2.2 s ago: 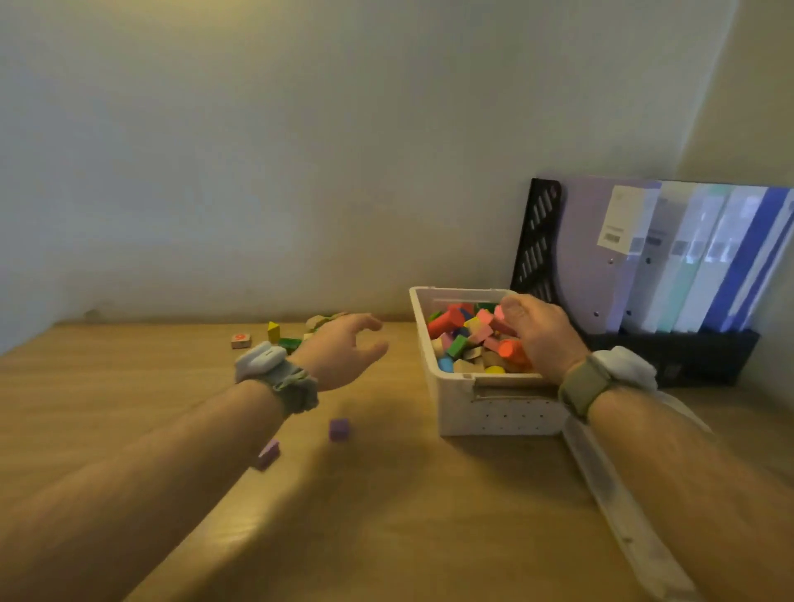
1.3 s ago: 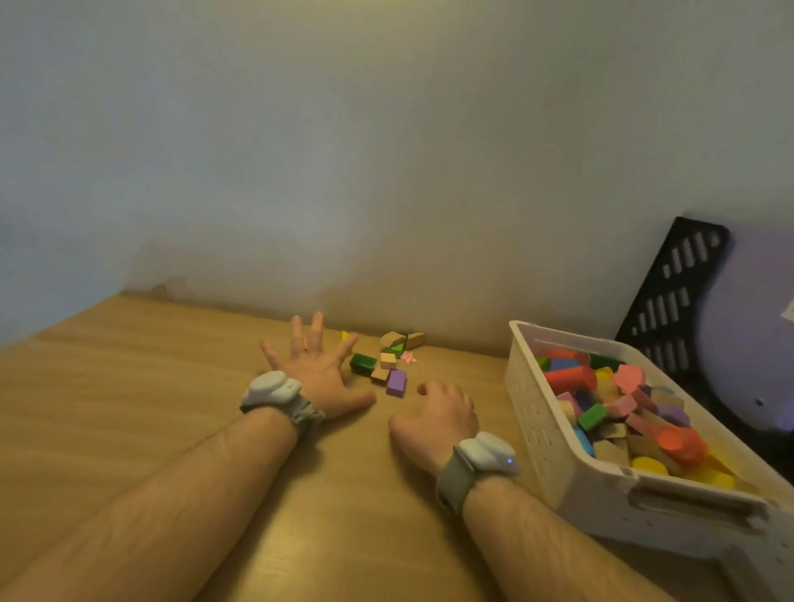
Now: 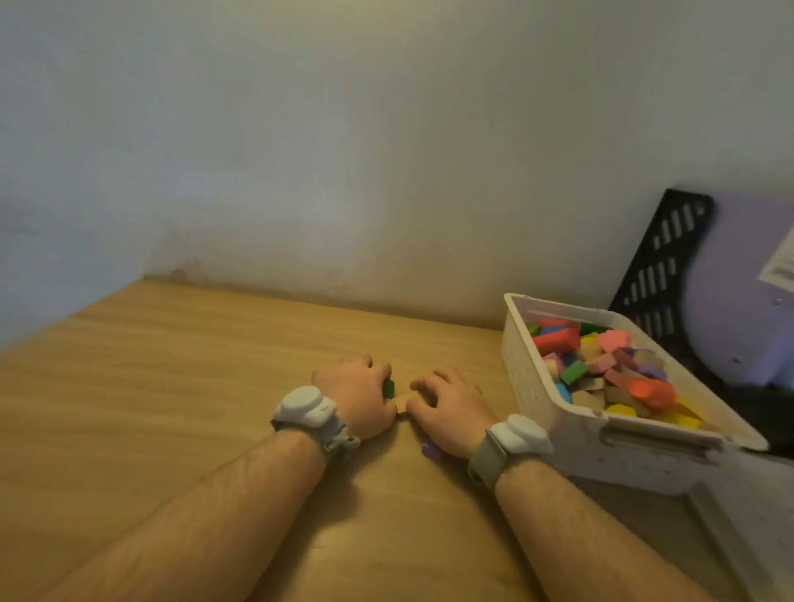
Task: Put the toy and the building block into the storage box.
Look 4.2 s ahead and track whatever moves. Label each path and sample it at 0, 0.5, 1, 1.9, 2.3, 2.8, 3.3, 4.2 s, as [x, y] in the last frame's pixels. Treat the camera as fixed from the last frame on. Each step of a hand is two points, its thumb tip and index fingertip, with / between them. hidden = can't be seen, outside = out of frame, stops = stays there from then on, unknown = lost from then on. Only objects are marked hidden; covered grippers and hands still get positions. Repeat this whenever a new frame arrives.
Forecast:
handful of blocks with a dark green block: [387, 390] [391, 416] [392, 406] [396, 409] [395, 403] [433, 362] [522, 283] hidden
handful of wooden and light green pieces: [428, 397] [449, 443] [437, 435] [460, 425] [463, 422] [551, 320] hidden hidden
purple rectangular block: [432, 449] [455, 474] [484, 503] stops
small plain wooden cube: [403, 405] [428, 441] [460, 487] stops
left hand: [396, 397]/[388, 374] [396, 421]/[398, 389] [402, 413]/[400, 378] [405, 416]/[404, 380] [406, 409]/[402, 373] [455, 369]/[444, 342] [542, 288]/[528, 272] [519, 382]/[497, 396]
right hand: [408, 399]/[409, 385] [418, 469]/[422, 424] [404, 456]/[422, 422] [444, 456]/[445, 422] [445, 453]/[446, 418] [531, 355]/[526, 308] [555, 335]/[547, 328] [640, 340]/[617, 343]

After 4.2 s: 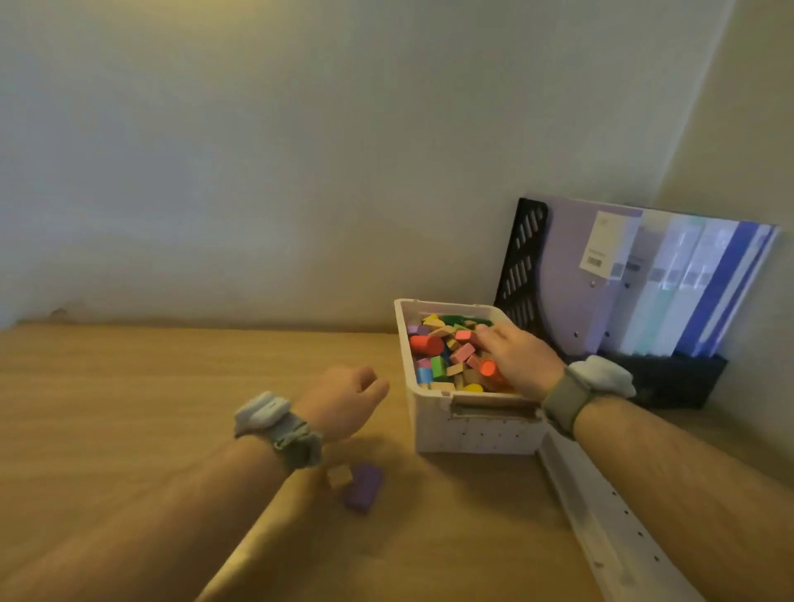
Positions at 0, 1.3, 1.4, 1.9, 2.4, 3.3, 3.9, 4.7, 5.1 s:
white perforated storage box: [469, 385] [398, 446] [392, 449] [375, 442] [373, 453] [369, 462] stops
purple rectangular block: [363, 487] [411, 317] [398, 318] hidden hidden hidden hidden hidden hidden
small plain wooden cube: [340, 475] [397, 312] [386, 311] hidden hidden hidden hidden hidden hidden
left hand: [390, 376]/[377, 391] [415, 323]/[416, 306] [405, 324]/[406, 307] [329, 344]/[327, 342] [305, 409]/[277, 376] [390, 446]/[407, 381] [343, 420]/[354, 375] [372, 393]/[372, 363] [381, 368]/[377, 337]
right hand: [485, 326]/[475, 332] [492, 395]/[467, 366] [486, 393]/[461, 365] [467, 349]/[481, 348] [438, 337]/[438, 365] [400, 383]/[410, 337] [396, 401]/[413, 379] [381, 387]/[393, 352] [405, 365]/[411, 346]

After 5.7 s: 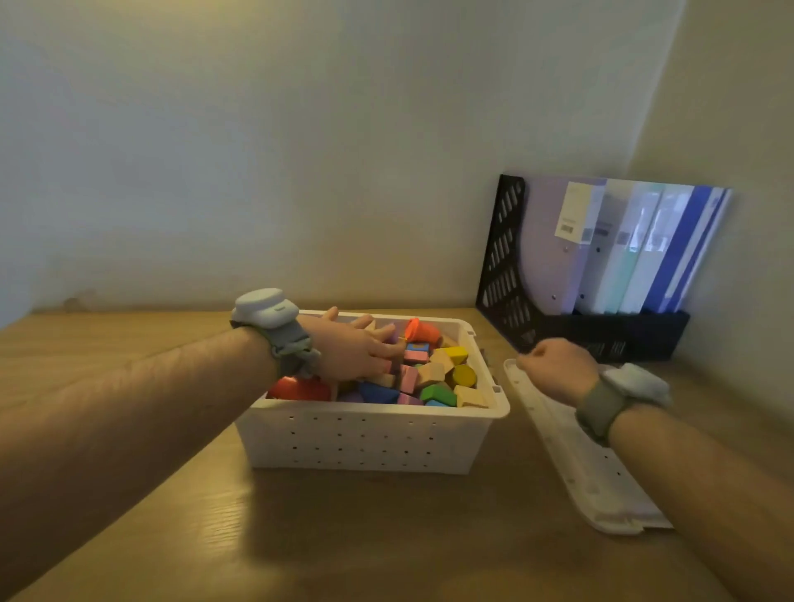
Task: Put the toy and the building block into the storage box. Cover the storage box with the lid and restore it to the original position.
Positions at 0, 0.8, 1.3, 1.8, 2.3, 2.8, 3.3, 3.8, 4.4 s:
white perforated lid: [595, 453] [603, 392] [444, 226] [397, 192] [526, 166] [481, 196] [452, 206] [420, 231] [383, 289]
orange-red toy cup: [422, 333] [422, 333] [422, 333] [422, 333] [422, 333] [429, 347] stops
left hand: [362, 373]/[396, 357] [473, 311]/[494, 248] [383, 199]/[387, 201] [321, 173]/[307, 145] [422, 311]/[426, 299] [436, 337]/[440, 335] [427, 336]/[428, 339] [284, 294]/[297, 279] [229, 280]/[255, 305]
right hand: [516, 354]/[525, 370] [509, 327]/[527, 308] [453, 258]/[470, 207] [488, 210]/[492, 226] [572, 229]/[558, 246] [536, 257]/[534, 259] [514, 263]/[511, 265] [497, 274]/[483, 272] [479, 289]/[466, 294]

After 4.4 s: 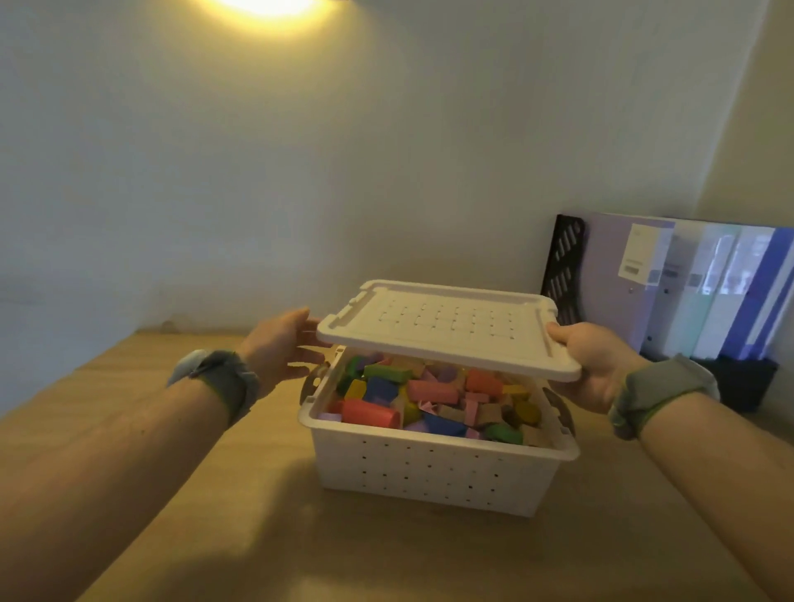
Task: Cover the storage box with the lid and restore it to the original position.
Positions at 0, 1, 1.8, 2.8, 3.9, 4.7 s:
white perforated lid: [449, 325] [453, 330] [445, 369] [437, 390] [447, 392] [447, 392]
left hand: [311, 312]/[331, 335] [390, 391]/[375, 382] [347, 367]/[340, 363] [343, 369]/[337, 382] [549, 379]/[525, 348] [532, 358]/[526, 351]
right hand: [542, 329]/[528, 333] [541, 341]/[522, 341] [540, 355]/[522, 367] [527, 397]/[532, 402] [534, 391]/[515, 402] [535, 396]/[517, 405]

